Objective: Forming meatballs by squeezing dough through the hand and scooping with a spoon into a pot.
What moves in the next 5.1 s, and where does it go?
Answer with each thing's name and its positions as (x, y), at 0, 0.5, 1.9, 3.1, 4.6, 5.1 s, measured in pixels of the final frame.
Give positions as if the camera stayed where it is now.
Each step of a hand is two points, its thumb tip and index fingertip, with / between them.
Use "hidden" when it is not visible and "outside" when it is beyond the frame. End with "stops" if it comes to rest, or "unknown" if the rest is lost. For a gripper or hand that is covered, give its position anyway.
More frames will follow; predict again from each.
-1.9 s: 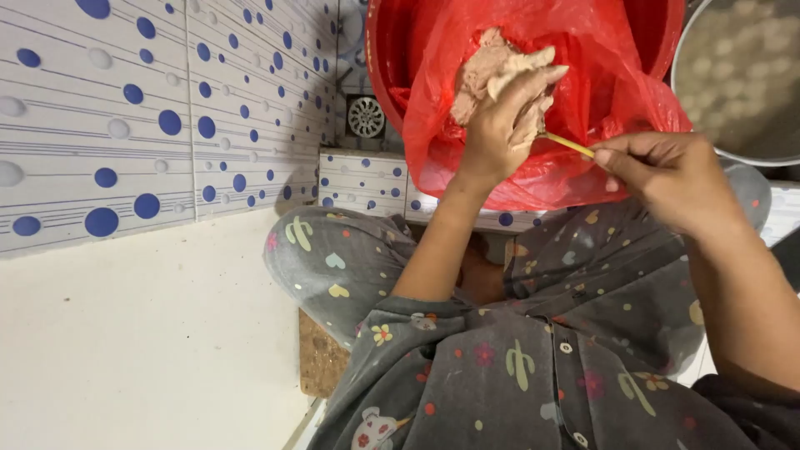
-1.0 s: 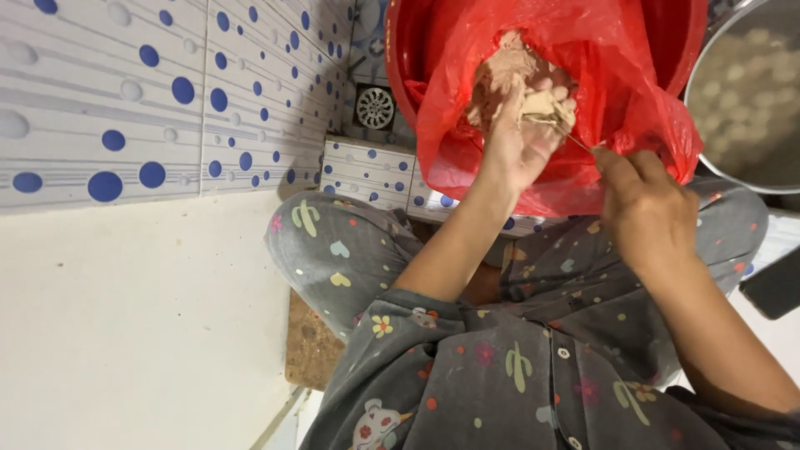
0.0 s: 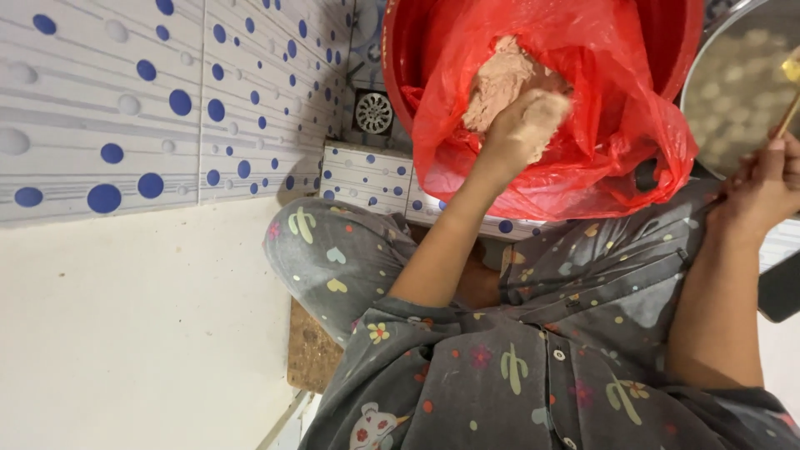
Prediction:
gold metal spoon: (791, 106) (785, 103) (784, 96) (660, 114) (756, 123) hidden
handful of pale meat dough: (541, 117) (534, 117) (536, 112) (544, 126) (512, 128) (516, 101)
raw meatball: hidden hidden hidden (538, 119) (729, 103) hidden
left hand: (560, 103)/(569, 104) (574, 130)/(559, 113) (557, 108)/(556, 123) (583, 143)/(575, 107) (513, 133)/(502, 142) (531, 110)/(518, 98)
right hand: (779, 140)/(772, 136) (773, 143)/(766, 137) (772, 134)/(762, 129) (699, 163)/(690, 146) (770, 136)/(764, 135) unknown

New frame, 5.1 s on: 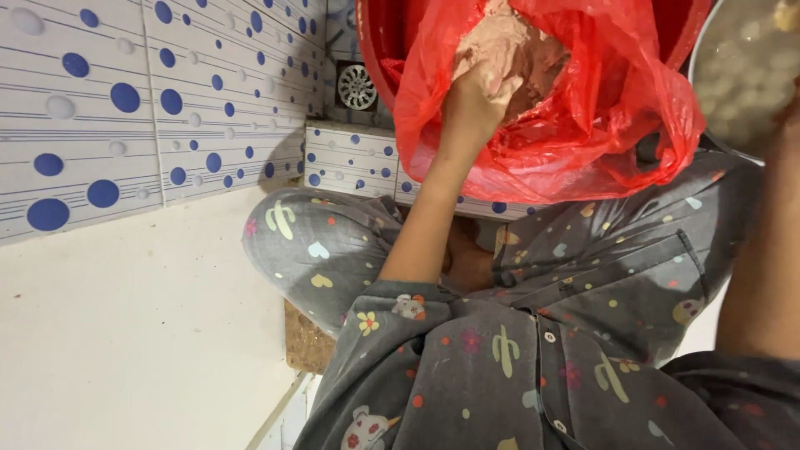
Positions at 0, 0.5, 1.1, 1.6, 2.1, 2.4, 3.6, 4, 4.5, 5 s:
gold metal spoon: hidden hidden (782, 85) (784, 72) (783, 71) (788, 73) (490, 185) (627, 169) (778, 75) (777, 85)
handful of pale meat dough: (498, 77) (498, 55) (484, 69) (491, 99) (500, 92) (504, 80) (489, 82) (494, 81) (501, 88) (506, 89)
left hand: (514, 87)/(499, 73) (503, 76)/(506, 83) (486, 103)/(487, 93) (491, 112)/(486, 111) (496, 100)/(494, 110) (519, 64)/(487, 81) (507, 78)/(498, 62) (489, 47)/(511, 55) (526, 81)/(502, 48) (509, 49)/(521, 67)

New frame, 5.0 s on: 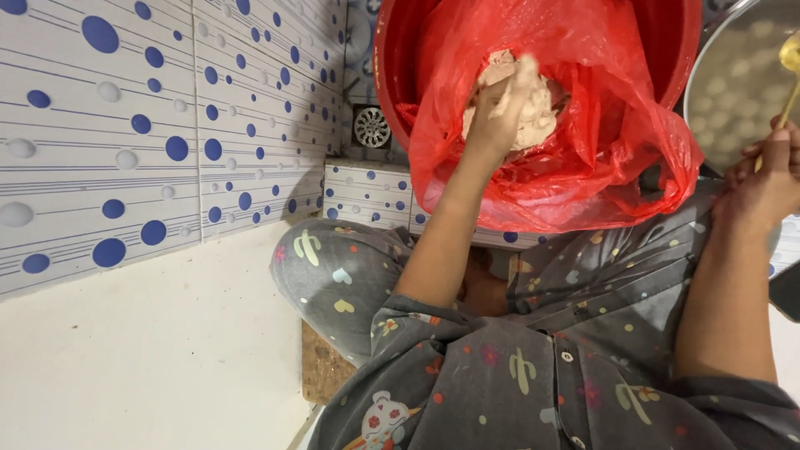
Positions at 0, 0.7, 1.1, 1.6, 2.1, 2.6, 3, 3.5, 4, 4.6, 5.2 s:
gold metal spoon: (790, 100) (784, 96) (784, 96) (783, 99) (779, 100) (779, 98) (797, 93) (669, 75) (582, 99) (579, 148) (773, 112)
handful of pale meat dough: (530, 110) (530, 110) (536, 101) (538, 98) (537, 87) (540, 93) (545, 90) (540, 106) (528, 117) (513, 111) (515, 109)
raw meatball: hidden (515, 94) (523, 91) (534, 86) (534, 82) (533, 78) (534, 85) (536, 95) (523, 100) (543, 126) (744, 92)
left hand: (534, 74)/(542, 91) (556, 102)/(543, 83) (551, 69)/(547, 97) (573, 98)/(562, 80) (550, 71)/(559, 63) (570, 90)/(554, 75) (564, 84)/(569, 78) (584, 116)/(567, 82) (572, 114)/(563, 93) (529, 124)/(528, 128) (530, 111)/(518, 123)
right hand: (778, 131)/(775, 122) (778, 133)/(769, 125) (777, 133)/(769, 126) (774, 134)/(768, 127) (772, 134)/(764, 127) (773, 132)/(765, 125) (788, 131)/(782, 120) (714, 136)/(704, 114) (644, 146)/(623, 124) (619, 169)/(611, 164) (788, 135)/(775, 137)

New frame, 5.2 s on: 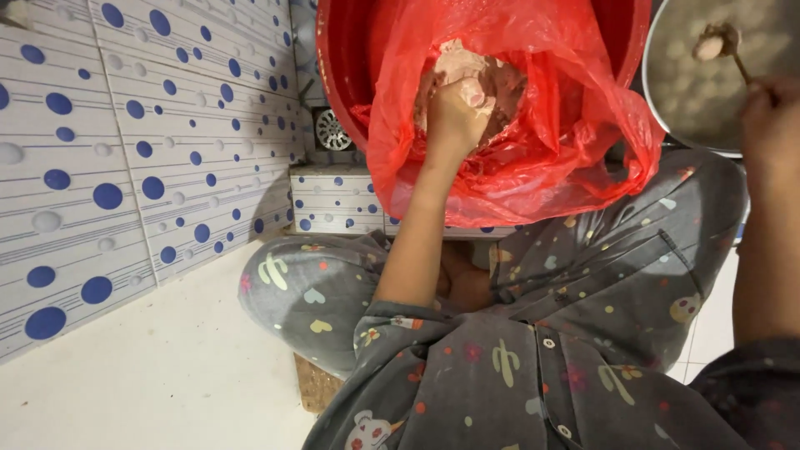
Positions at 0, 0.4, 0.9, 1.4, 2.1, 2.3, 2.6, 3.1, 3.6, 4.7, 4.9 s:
gold metal spoon: (739, 66) (659, 99) (530, 151) (511, 145) (513, 149) (522, 132) (537, 126) (745, 64) (771, 67) (764, 66) (762, 66)
handful of pale meat dough: (472, 98) (476, 94) (486, 116) (479, 115) (483, 109) (494, 110) (481, 111) (492, 108) (499, 110) (485, 100) (488, 113)
left hand: (489, 98)/(477, 113) (510, 89)/(496, 73) (484, 77)/(467, 63) (466, 67)/(475, 70) (448, 76)/(483, 77) (463, 78)/(489, 79) (455, 76)/(475, 92) (526, 106)/(504, 111) (509, 93)/(514, 99) (518, 104)/(505, 83) (516, 114)/(506, 106)

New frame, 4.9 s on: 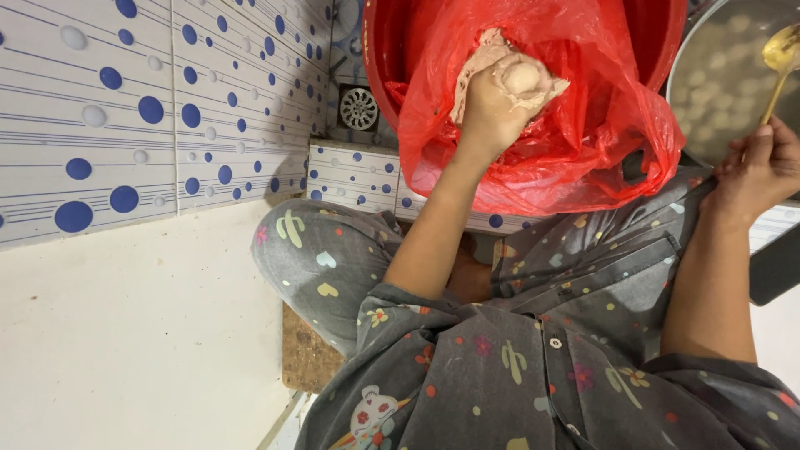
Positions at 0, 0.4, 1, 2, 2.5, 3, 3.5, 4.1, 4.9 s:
gold metal spoon: (776, 91) (777, 90) (779, 91) (778, 91) (779, 92) (778, 90) (778, 91) (788, 100) (587, 88)
left hand: (551, 95)/(544, 84) (548, 70)/(551, 72) (565, 96)/(556, 86) (565, 94)/(552, 89) (565, 95)/(551, 68) (570, 98)/(553, 91) (571, 98)/(556, 73) (555, 75)/(563, 74) (568, 100)/(555, 81)
right hand: (767, 128)/(762, 116) (769, 127)/(765, 116) (767, 127)/(764, 117) (768, 128)/(765, 117) (768, 127)/(767, 118) (769, 126)/(764, 115) (770, 126)/(766, 115) (780, 130)/(769, 136) (637, 135)/(627, 118)

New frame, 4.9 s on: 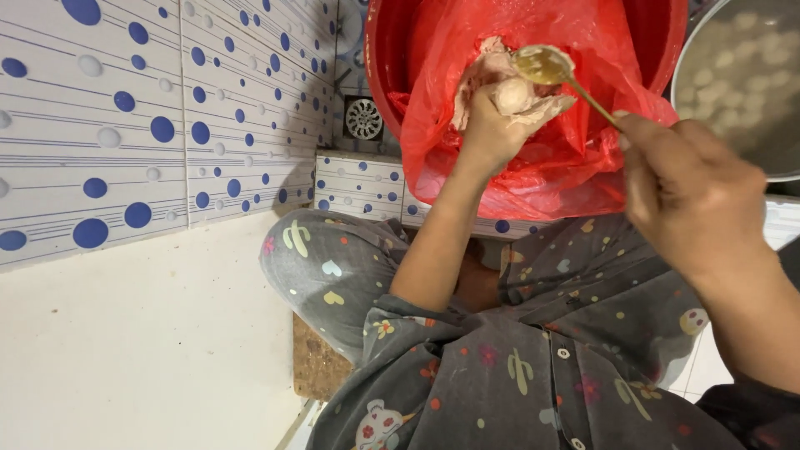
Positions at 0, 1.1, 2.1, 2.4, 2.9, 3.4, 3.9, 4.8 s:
gold metal spoon: (582, 95) (762, 89) (748, 82) (745, 80) (762, 92) (771, 95) (765, 97) (759, 99)
handful of pale meat dough: (520, 110) (502, 103) (497, 84) (489, 90) (488, 111) (491, 102) (510, 98) (507, 96)
raw meatball: (512, 96) (732, 63) hidden hidden hidden hidden hidden hidden
left hand: (565, 107)/(552, 88) (520, 100)/(509, 115) (499, 95)/(508, 97) (499, 101)/(502, 92) (485, 138)/(486, 130) (498, 118)/(497, 119) (505, 63)/(491, 43) (532, 83)/(503, 54)
right hand: (635, 140)/(624, 124) (785, 110)/(772, 109) (748, 154)/(740, 148) (752, 162)/(753, 149) (770, 144)/(743, 163) (776, 135)/(766, 125) (768, 132)/(761, 129) (760, 132)/(756, 125)

